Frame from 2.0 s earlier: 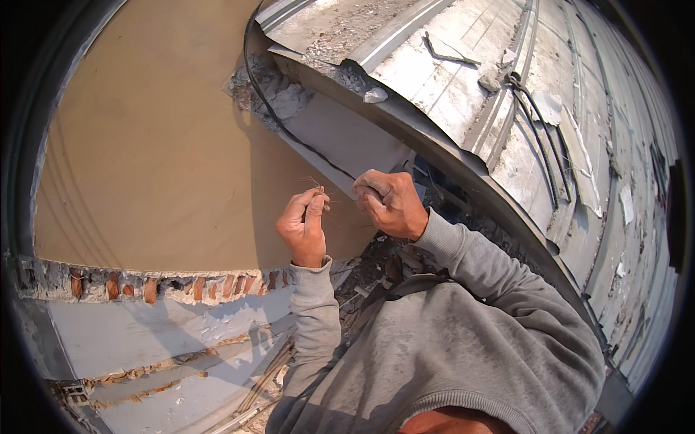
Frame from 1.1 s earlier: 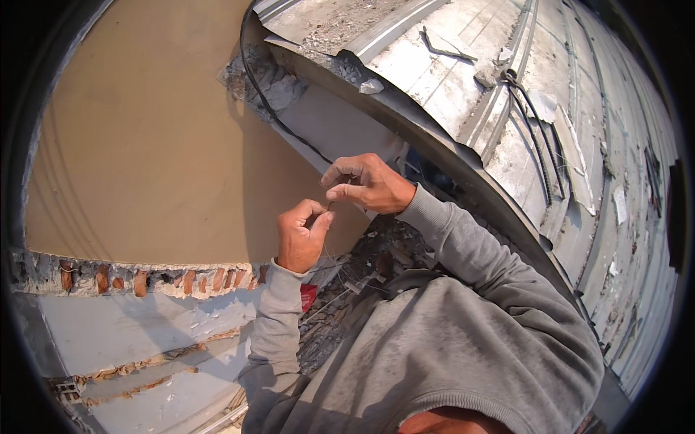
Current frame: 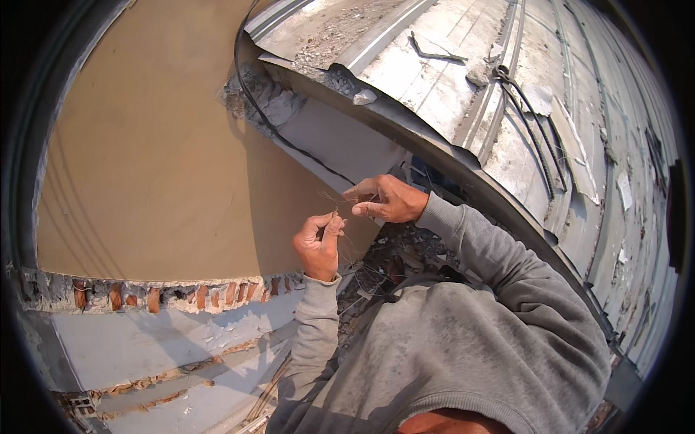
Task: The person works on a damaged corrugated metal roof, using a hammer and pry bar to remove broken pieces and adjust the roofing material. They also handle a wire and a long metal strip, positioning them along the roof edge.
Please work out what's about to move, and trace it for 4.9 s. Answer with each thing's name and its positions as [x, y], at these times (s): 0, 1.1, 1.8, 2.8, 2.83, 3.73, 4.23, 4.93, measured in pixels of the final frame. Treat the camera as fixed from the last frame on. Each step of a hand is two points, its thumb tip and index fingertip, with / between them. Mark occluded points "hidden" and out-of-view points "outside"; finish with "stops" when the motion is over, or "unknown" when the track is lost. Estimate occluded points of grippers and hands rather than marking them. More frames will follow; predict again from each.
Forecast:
thin wire: [339, 212] [344, 206] [330, 214] [374, 202] [376, 201] [483, 243] [543, 234] [554, 261]
left hand: [337, 218]/[335, 218] [338, 211]/[336, 211] [309, 215]/[309, 211] [366, 203]/[363, 201] [367, 203]/[363, 201] [490, 217]/[489, 213] [532, 185]/[530, 187] [562, 223]/[563, 223]
right hand: [354, 212]/[353, 199] [358, 211]/[351, 197] [348, 216]/[350, 210] [381, 218]/[385, 206] [379, 219]/[384, 207] [483, 259]/[465, 258] [540, 262]/[547, 258] [548, 291]/[548, 282]

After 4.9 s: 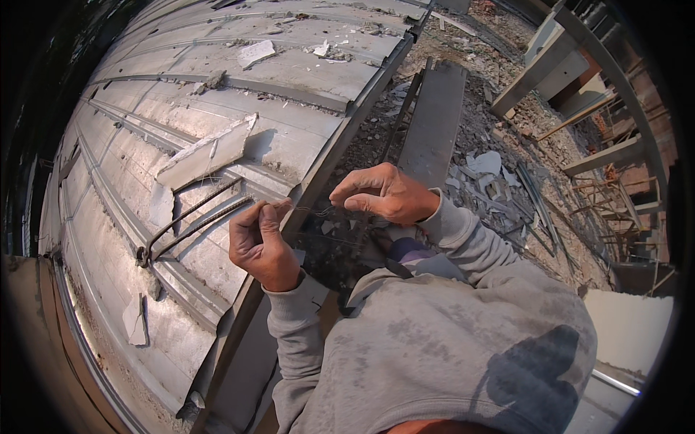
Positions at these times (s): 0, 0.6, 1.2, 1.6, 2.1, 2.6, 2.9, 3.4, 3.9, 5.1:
thin wire: [312, 208] [343, 198] [336, 183] [344, 159] [351, 156] [333, 182] [364, 170] [410, 140] [415, 85] [415, 88]
left hand: [266, 207]/[266, 204] [310, 194]/[309, 195] [316, 181]/[316, 180] [323, 155]/[317, 151] [322, 145]/[321, 144] [264, 160]/[266, 158] [306, 152]/[306, 151] [366, 125]/[364, 114] [384, 80]/[385, 82] [392, 70]/[396, 78]
right hand: [349, 207]/[339, 203] [364, 201]/[361, 199] [351, 192]/[346, 187] [360, 155]/[353, 149] [364, 165]/[359, 164] [368, 189]/[361, 188] [403, 177]/[400, 173] [440, 149]/[439, 146] [435, 98]/[433, 90] [432, 84]/[429, 95]

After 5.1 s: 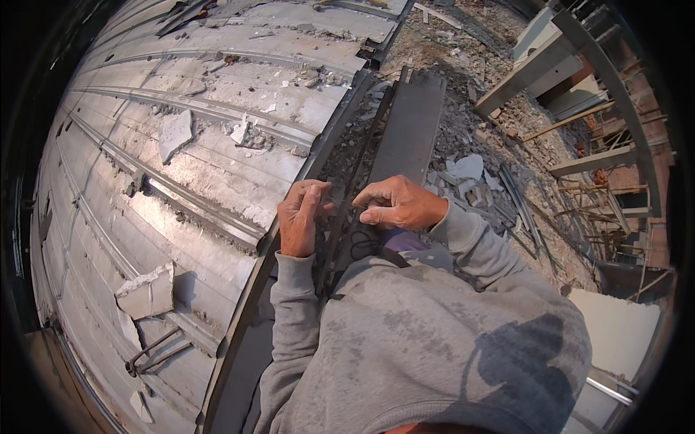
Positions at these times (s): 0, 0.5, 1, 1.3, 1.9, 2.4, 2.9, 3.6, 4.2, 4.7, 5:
thin wire: [343, 206] [362, 181] [357, 186] [353, 198] [355, 199] [362, 204] [363, 201] [355, 192] [365, 185] [378, 165] [370, 158]
left hand: [312, 185]/[324, 183] [347, 204]/[343, 175] [322, 189]/[324, 182] [323, 189]/[323, 182] [343, 196]/[331, 182] [358, 212]/[348, 195] [357, 206]/[347, 192] [358, 194]/[344, 183] [369, 192]/[361, 179] [379, 168]/[373, 162] [373, 164]/[370, 159]
right hand: [364, 207]/[364, 208] [382, 176]/[381, 177] [383, 189]/[381, 187] [375, 210]/[374, 205] [366, 198]/[363, 198] [372, 198]/[374, 199] [369, 192]/[372, 192] [367, 200]/[369, 197] [371, 196]/[376, 192] [386, 157]/[387, 161] [376, 157]/[380, 163]

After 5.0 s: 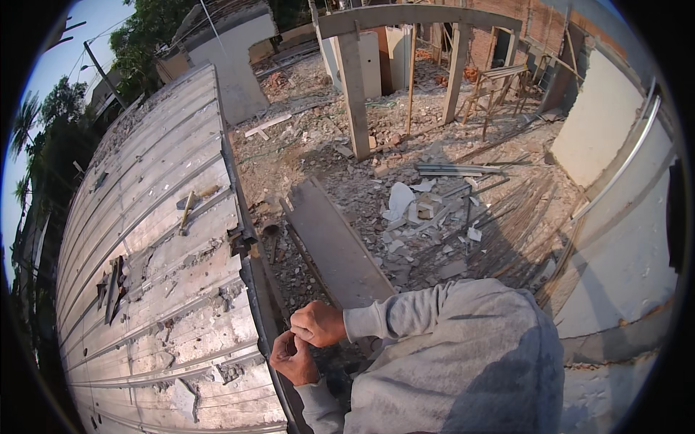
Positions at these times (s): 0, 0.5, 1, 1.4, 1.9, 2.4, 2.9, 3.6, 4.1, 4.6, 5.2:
thin wire: [292, 332] [291, 317] [279, 320] [274, 329] [274, 317] [291, 312] [290, 311] [299, 306] [312, 317] [323, 307] [323, 345]
left hand: [298, 333]/[294, 331] [282, 337]/[280, 337] [299, 337]/[276, 328] [286, 328]/[284, 321] [270, 325]/[265, 313] [294, 317]/[298, 311] [292, 327]/[270, 317] [308, 337]/[305, 338] [310, 344]/[309, 343] [316, 358]/[318, 362] [325, 359]/[322, 358]
right hand: [293, 330]/[301, 328] [289, 287]/[299, 285] [274, 301]/[283, 302] [279, 323]/[287, 322] [280, 302]/[290, 305] [298, 314]/[286, 307] [292, 302]/[287, 299] [292, 279]/[292, 273] [313, 288]/[314, 282] [327, 251]/[330, 241] [334, 322]/[330, 323]

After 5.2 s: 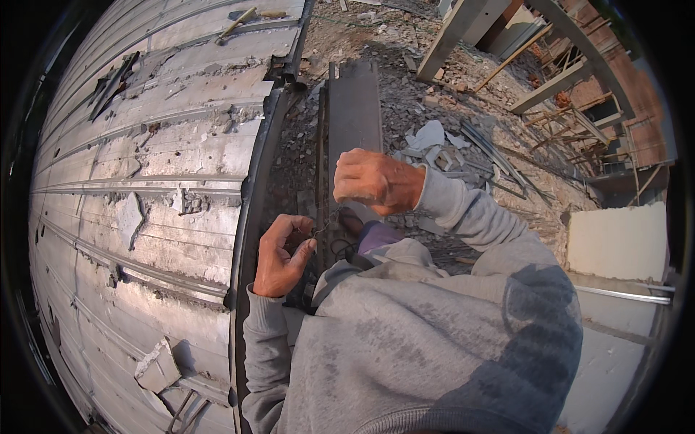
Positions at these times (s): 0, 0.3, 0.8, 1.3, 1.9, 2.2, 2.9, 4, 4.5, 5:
thin wire: [325, 220] [336, 226] [341, 230] [313, 209] [303, 198] [297, 199] [290, 187] [281, 204] [300, 180] [337, 163]
left hand: [315, 237]/[311, 234] [328, 242]/[331, 231] [329, 233]/[330, 232] [294, 210]/[293, 211] [289, 197]/[290, 190] [278, 192]/[285, 177] [287, 188]/[282, 181] [268, 185]/[265, 184] [268, 210]/[273, 205] [336, 171]/[332, 168]
right hand: [353, 202]/[350, 200] [352, 216]/[350, 212] [349, 235]/[343, 235] [325, 196]/[326, 187] [309, 201]/[310, 201] [310, 182]/[306, 193] [306, 169]/[302, 177] [288, 208]/[289, 215] [328, 162]/[327, 166] [342, 170]/[334, 161]

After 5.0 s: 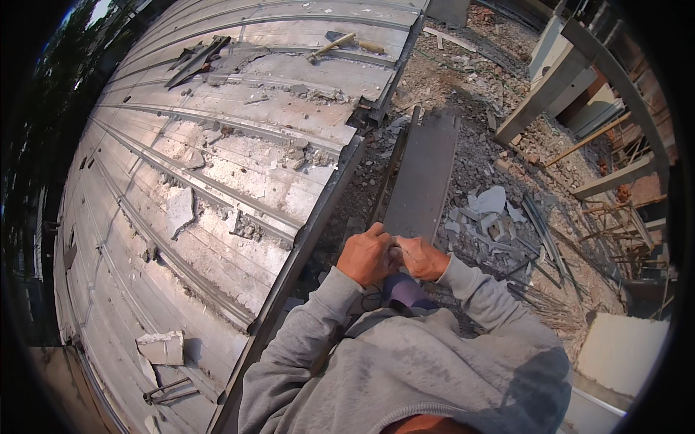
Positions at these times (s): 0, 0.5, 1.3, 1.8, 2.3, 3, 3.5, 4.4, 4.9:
thin wire: [393, 243] [398, 210] [408, 141] [404, 108] hidden hidden hidden hidden hidden
dark crumpled roofing sheet: [204, 65] [204, 65] [204, 65] [204, 65] [204, 65] [204, 65] [219, 70] [263, 48] [267, 52]
left hand: [389, 252]/[387, 247] [371, 218]/[368, 212] [332, 148]/[332, 133] [400, 113]/[397, 113] [286, 130]/[268, 125] [298, 102]/[287, 106] [301, 103]/[290, 107] [319, 58]/[317, 57] [320, 66]/[318, 64]
right hand: [395, 252]/[391, 238] [428, 208]/[420, 208] [451, 137]/[441, 134] [412, 106]/[412, 105] [348, 53]/[344, 51] [265, 63]/[265, 61] [262, 69]/[262, 69] [338, 51]/[336, 49] [324, 45]/[324, 48]

